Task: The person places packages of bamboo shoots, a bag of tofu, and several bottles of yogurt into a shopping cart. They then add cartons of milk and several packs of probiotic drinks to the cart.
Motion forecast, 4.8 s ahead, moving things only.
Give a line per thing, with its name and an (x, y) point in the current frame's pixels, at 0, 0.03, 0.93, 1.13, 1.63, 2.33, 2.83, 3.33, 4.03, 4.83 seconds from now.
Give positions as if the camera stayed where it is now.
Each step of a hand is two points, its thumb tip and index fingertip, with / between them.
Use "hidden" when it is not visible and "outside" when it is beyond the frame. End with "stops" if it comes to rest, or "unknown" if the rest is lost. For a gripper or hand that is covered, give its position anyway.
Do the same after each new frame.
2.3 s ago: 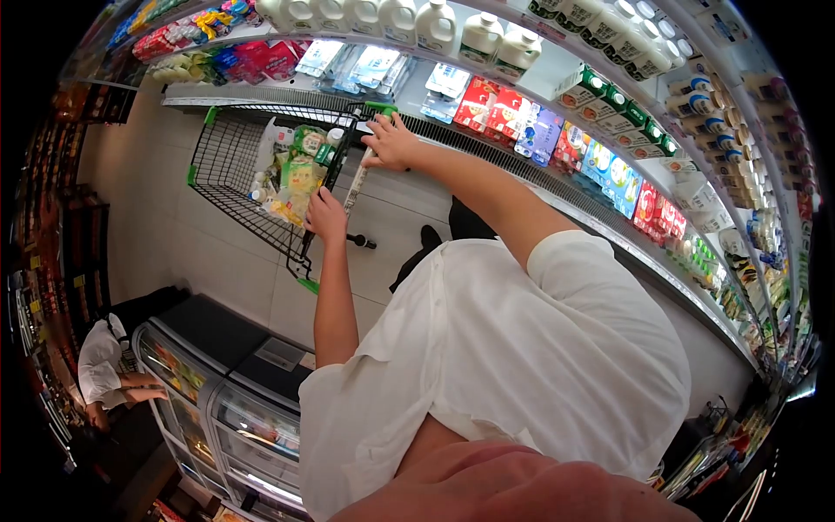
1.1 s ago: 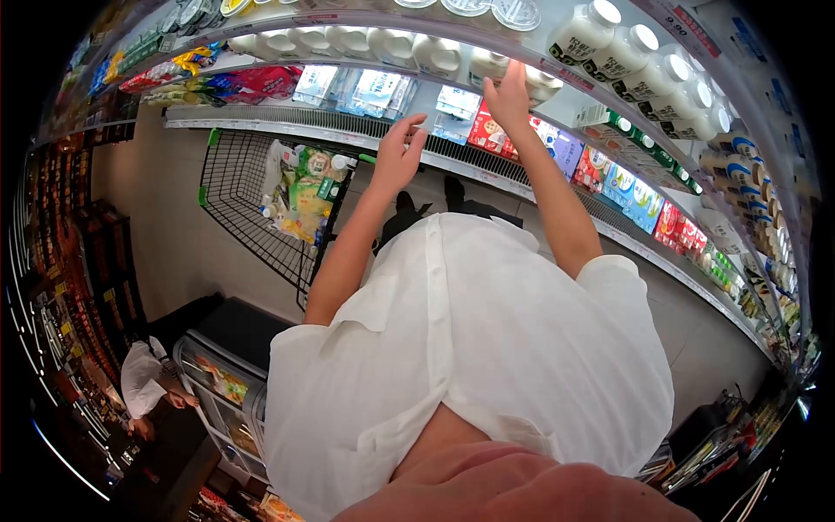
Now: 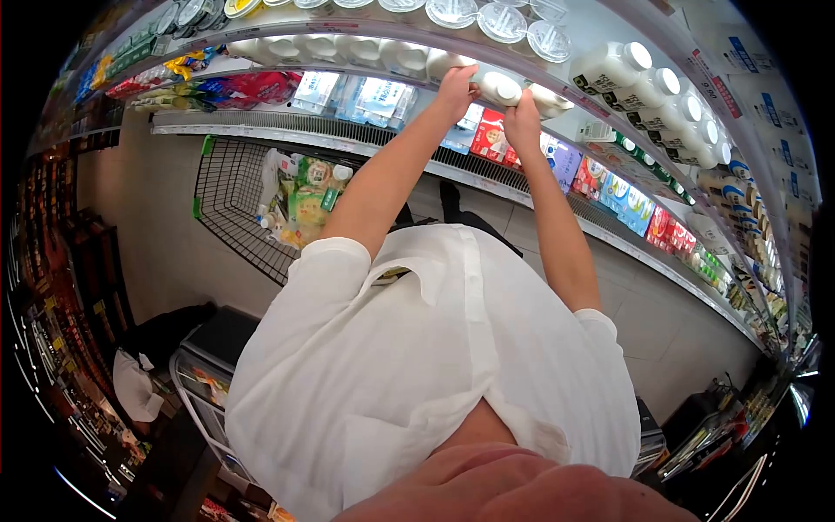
black wire shopping cart with green trim: (271, 202) (271, 202) (271, 202) (271, 202) (271, 202) (271, 202) (276, 224) (270, 218) (224, 210) (201, 200)
white milk jug with blue-marked label: (447, 64) (446, 64) (302, 198) (266, 239) (273, 249) (295, 248) (198, 197) stops
white milk jug with green label: (497, 87) (497, 89) (426, 123) (344, 162) (283, 214) (311, 223) (202, 176) stops
left hand: (474, 65)/(472, 67) (474, 65)/(472, 66) (310, 223)/(306, 208) (277, 250)/(276, 244) (278, 249)/(282, 248) (314, 262)/(307, 258) (344, 274)/(318, 264) (327, 267)/(302, 259) (255, 247)/(243, 242) (211, 222)/(206, 220)
right hand: (511, 102)/(515, 96) (511, 102)/(515, 97) (426, 148)/(423, 133) (340, 186)/(338, 173) (278, 233)/(282, 229) (316, 235)/(317, 214) (375, 247)/(365, 217) (350, 243)/(343, 208) (279, 225)/(275, 188) (234, 202)/(233, 170)

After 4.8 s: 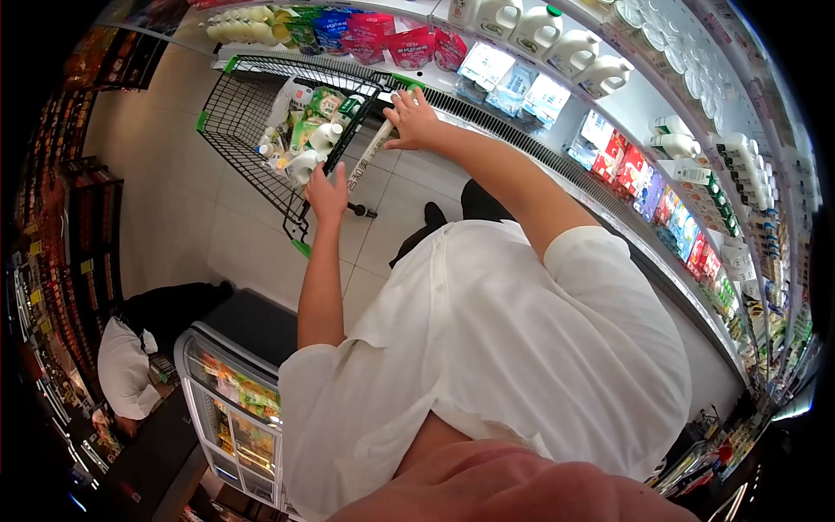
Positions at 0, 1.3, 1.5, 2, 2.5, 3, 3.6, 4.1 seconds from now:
black wire shopping cart with green trim: (294, 141) (252, 111) (252, 110) (252, 110) (252, 110) (228, 105) (234, 102) (226, 102)
slim white milk bottle: (463, 9) outside outside (248, 36) (240, 79) stops
left hand: (342, 165)/(323, 162) (266, 133)/(254, 133) (334, 47)/(308, 29) (274, 44)/(253, 30) (259, 81)/(248, 77) (259, 104)/(256, 99) (248, 145)/(246, 147) (225, 147)/(225, 151)
right hand: (385, 147)/(387, 109) outside outside (238, 42)/(243, 26) (240, 85)/(244, 74) (262, 80)/(261, 70) (272, 97)/(282, 88) (249, 106)/(266, 97)

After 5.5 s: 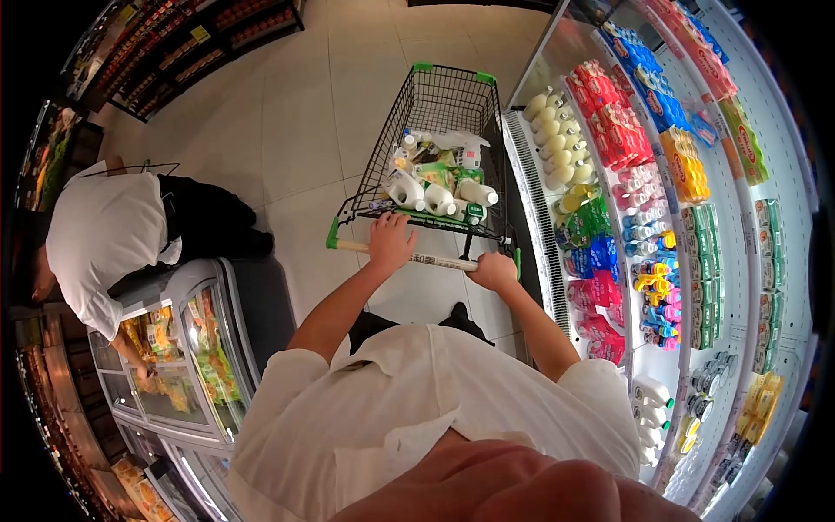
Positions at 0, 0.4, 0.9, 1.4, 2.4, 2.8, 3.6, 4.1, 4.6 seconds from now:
black wire shopping cart with green trim: (437, 163) (426, 188) (427, 206) (437, 205) (431, 204) (449, 213) (470, 230) (477, 239) (482, 257)
left hand: (415, 232)/(406, 217) (374, 244)/(375, 226) (340, 218)/(352, 203) (344, 154)/(363, 145) (417, 101)/(431, 106) (455, 112)/(468, 120) (502, 132)/(508, 140) (512, 141)/(518, 149) (627, 139)/(637, 142)
right hand: (466, 270)/(483, 271) (405, 302)/(425, 308) (350, 292)/(359, 294) (321, 244)/(327, 256) (336, 149)/(334, 160) (365, 138)/(362, 147) (411, 142)/(404, 149) (421, 148)/(415, 155) (429, 152)/(424, 162)

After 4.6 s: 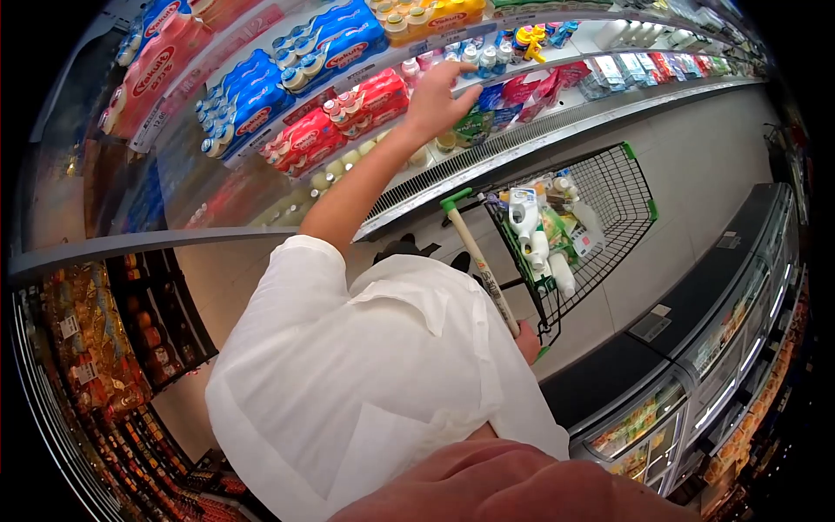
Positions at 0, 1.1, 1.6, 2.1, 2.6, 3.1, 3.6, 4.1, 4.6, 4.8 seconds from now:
blue Yakult multipack: (337, 56) (340, 49) (350, 52) (446, 78) (511, 188) (523, 204) (549, 223) (572, 205) stops
yellow Yakult multipack: (437, 17) (424, 18) (431, 29) (554, 146) (574, 317) (572, 274) (564, 252) (572, 248) (567, 252) (567, 252)
left hand: (479, 91)/(472, 72) (338, 67)/(320, 54) (340, 73)/(335, 52) (443, 101)/(441, 84) (527, 188)/(522, 195) (540, 208)/(536, 212) (564, 229)/(558, 226) (561, 235)/(558, 235) (535, 248)/(535, 241) (494, 237)/(496, 229)
right hand: (506, 325)/(516, 325) (452, 22)/outside (458, 30)/(443, 11) (549, 166)/(568, 153) (567, 311)/(576, 318) (575, 267)/(576, 273) (568, 244)/(578, 254) (570, 255)/(576, 253) (544, 262)/(552, 254) (508, 244)/(516, 233)

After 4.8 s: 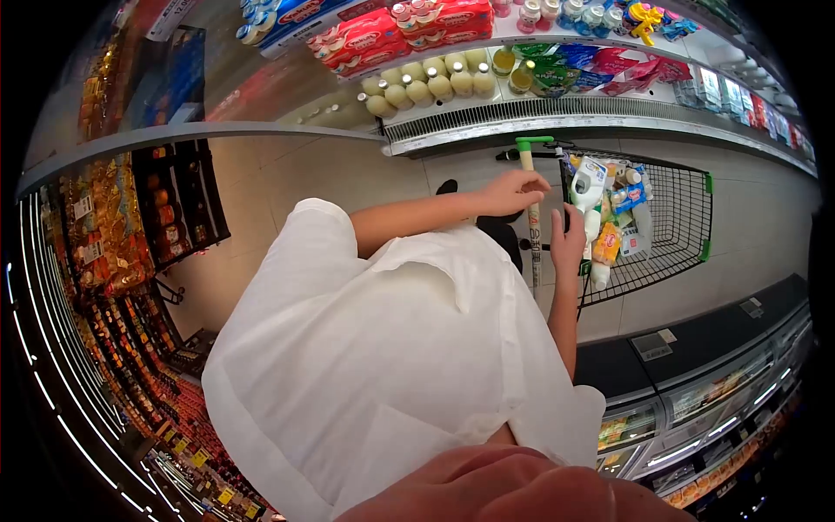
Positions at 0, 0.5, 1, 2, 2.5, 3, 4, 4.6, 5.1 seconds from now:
black wire shopping cart with green trim: (626, 222) (613, 225) (624, 216) (641, 186) stops
red Yakult multipack: (445, 22) (445, 22) (445, 22) (456, 19) (444, 22) (440, 18) (440, 16) (494, 98) (592, 259)
red Yakult multipack: (361, 43) (361, 43) (361, 43) (364, 40) (358, 41) (357, 43) (349, 40) (365, 26) (547, 175)
left hand: (541, 200)/(546, 193) (416, 87)/(415, 76) (417, 31)/(411, 9) (416, 33)/(414, 18) (350, 51)/(339, 37) (349, 50)/(342, 33) (349, 53)/(343, 40) (380, 56)/(367, 45) (513, 158)/(515, 158)
right hand: (553, 213)/(566, 204) (516, 185)/(539, 181) (531, 166)/(563, 158) (479, 9)/outside (479, 15)/(478, 11) (476, 27)/(477, 8) (482, 28)/(478, 12) (518, 139)/(517, 148) (574, 263)/(561, 256)

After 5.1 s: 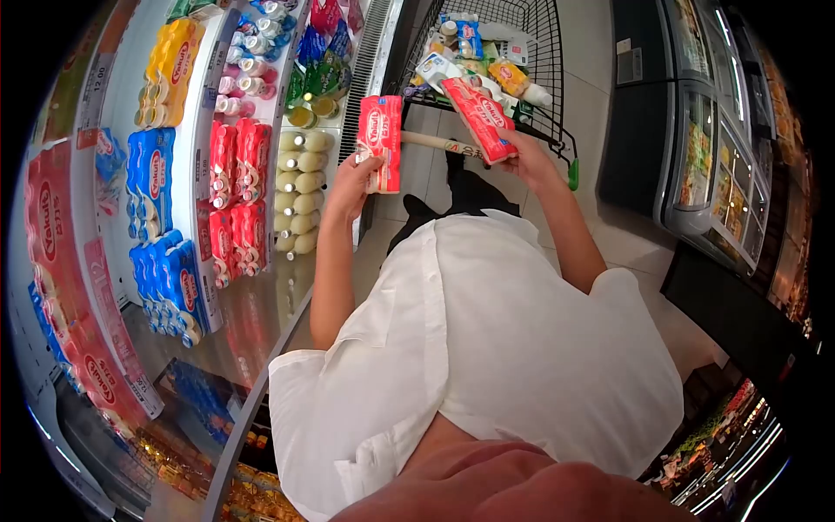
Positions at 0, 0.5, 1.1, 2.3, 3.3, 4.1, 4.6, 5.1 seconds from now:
black wire shopping cart with green trim: (489, 72) (489, 72) (489, 72) (518, 15) outside hidden hidden hidden
red Yakult multipack: (480, 119) (538, 56) outside stops
red Yakult multipack: (380, 144) (485, 49) outside stops
left hand: (377, 156)/(380, 152) (460, 76)/(458, 80) (468, 67)/(453, 66) (468, 72)/(458, 54) outside outside unknown
right hand: (498, 128)/(490, 138) (516, 84)/(510, 97) (505, 82)/(504, 82) (560, 117)/(567, 123) outside outside unknown

